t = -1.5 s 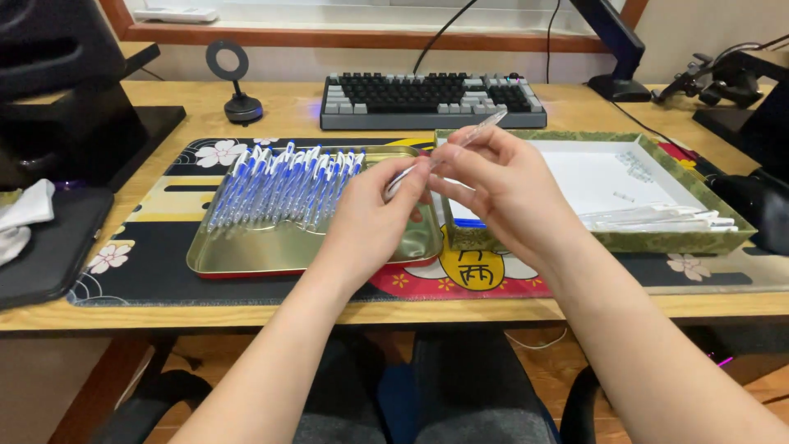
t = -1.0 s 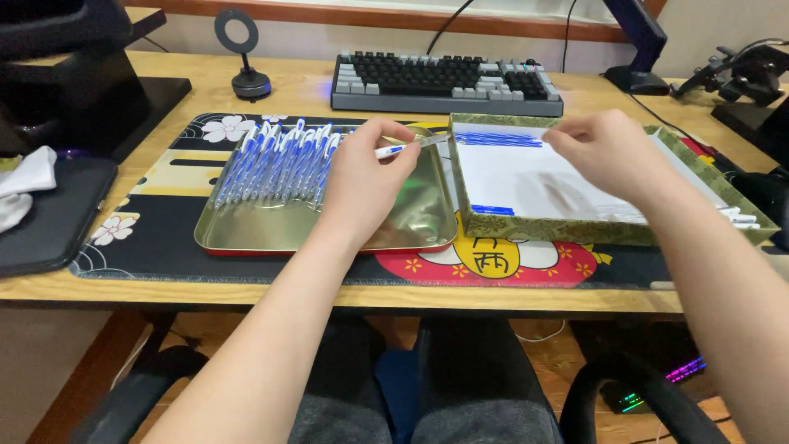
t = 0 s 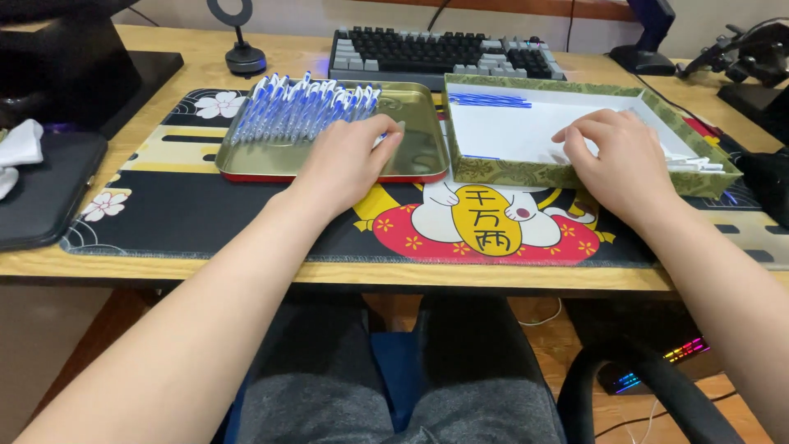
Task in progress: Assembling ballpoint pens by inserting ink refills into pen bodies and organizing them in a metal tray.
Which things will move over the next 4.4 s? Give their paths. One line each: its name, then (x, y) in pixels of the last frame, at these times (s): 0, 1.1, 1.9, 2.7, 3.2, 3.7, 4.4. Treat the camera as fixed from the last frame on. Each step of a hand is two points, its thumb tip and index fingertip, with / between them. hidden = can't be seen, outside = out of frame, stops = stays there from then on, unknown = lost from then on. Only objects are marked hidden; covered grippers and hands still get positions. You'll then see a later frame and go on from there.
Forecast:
clear pen body with white and blue clip: (385, 137) (445, 122) (437, 149) (427, 157) (418, 153) (423, 156) (425, 165)
white ink refill: hidden (570, 63) (474, 147) hidden hidden hidden hidden
left hand: (398, 134)/(399, 137) (443, 131)/(450, 109) (466, 155)/(435, 159) (456, 164)/(433, 156) (451, 153)/(424, 165) (455, 156)/(428, 164) (452, 167)/(426, 169)
right hand: (574, 130)/(558, 151) (564, 76)/(564, 49) (485, 130)/(481, 126) (462, 146)/(460, 139) (712, 84)/(714, 96) (755, 141)/(761, 146) (486, 110)/(487, 119)

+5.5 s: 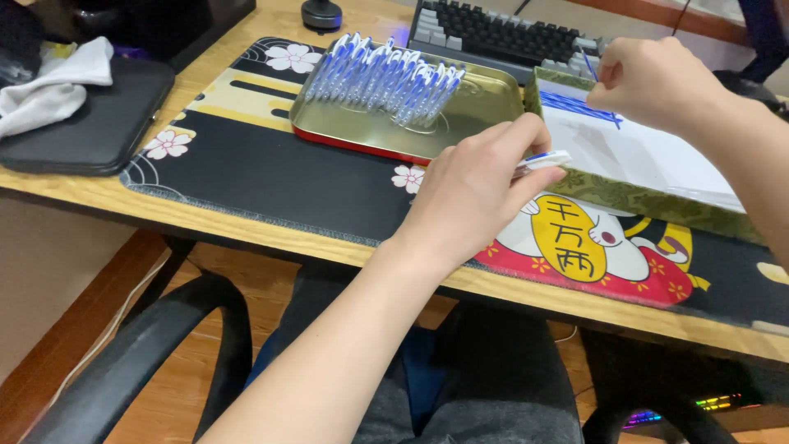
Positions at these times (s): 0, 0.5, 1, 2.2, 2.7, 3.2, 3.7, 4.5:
clear pen body with white and blue clip: (533, 163) (551, 179) (560, 194) (541, 180) (542, 182) (544, 177) (515, 131) (582, 143)
thin blue pen rod: (589, 67) (770, 132) (691, 167) (603, 175) hidden hidden hidden hidden
left hand: (559, 175)/(535, 165) (577, 189)/(565, 184) (609, 205)/(563, 202) (597, 184)/(556, 191) (597, 187)/(558, 191) (595, 181)/(564, 177) (529, 38)/(521, 54) (620, 143)/(595, 130)
right hand: (601, 95)/(609, 92) (716, 131)/(721, 104) (676, 170)/(664, 169) (681, 164)/(634, 162) outside outside (565, 164)/(555, 166) (576, 153)/(573, 166)

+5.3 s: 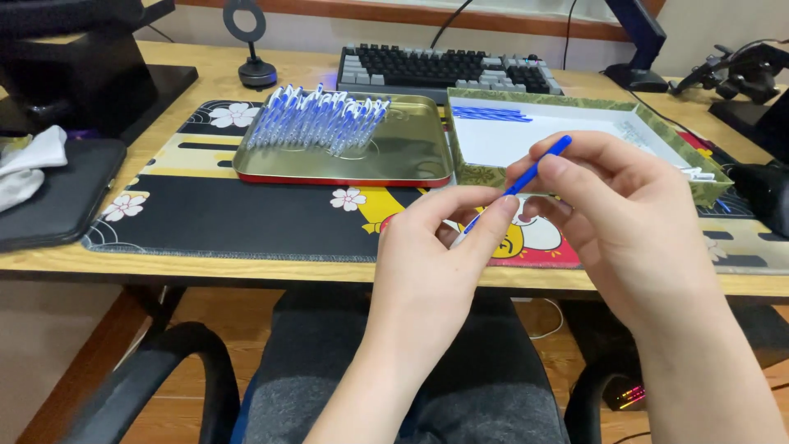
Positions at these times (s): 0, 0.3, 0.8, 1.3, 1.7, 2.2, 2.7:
clear pen body with white and blue clip: (466, 231) (465, 233) (470, 233) (472, 227) (477, 230) (474, 205) (443, 212)
blue pen plunger: (538, 166) (533, 175) (531, 188) (514, 204) (518, 211) (530, 179) (490, 193)
left hand: (510, 203)/(513, 200) (509, 206)/(514, 208) (513, 212)/(520, 203) (510, 220)/(508, 204) (517, 226)/(511, 219) (475, 214)/(471, 199) (438, 221)/(437, 217)
right hand: (543, 162)/(530, 161) (540, 175)/(547, 138) (555, 177)/(543, 168) (524, 207)/(517, 199) (528, 214)/(515, 208) (547, 194)/(527, 173) (512, 215)/(501, 168)

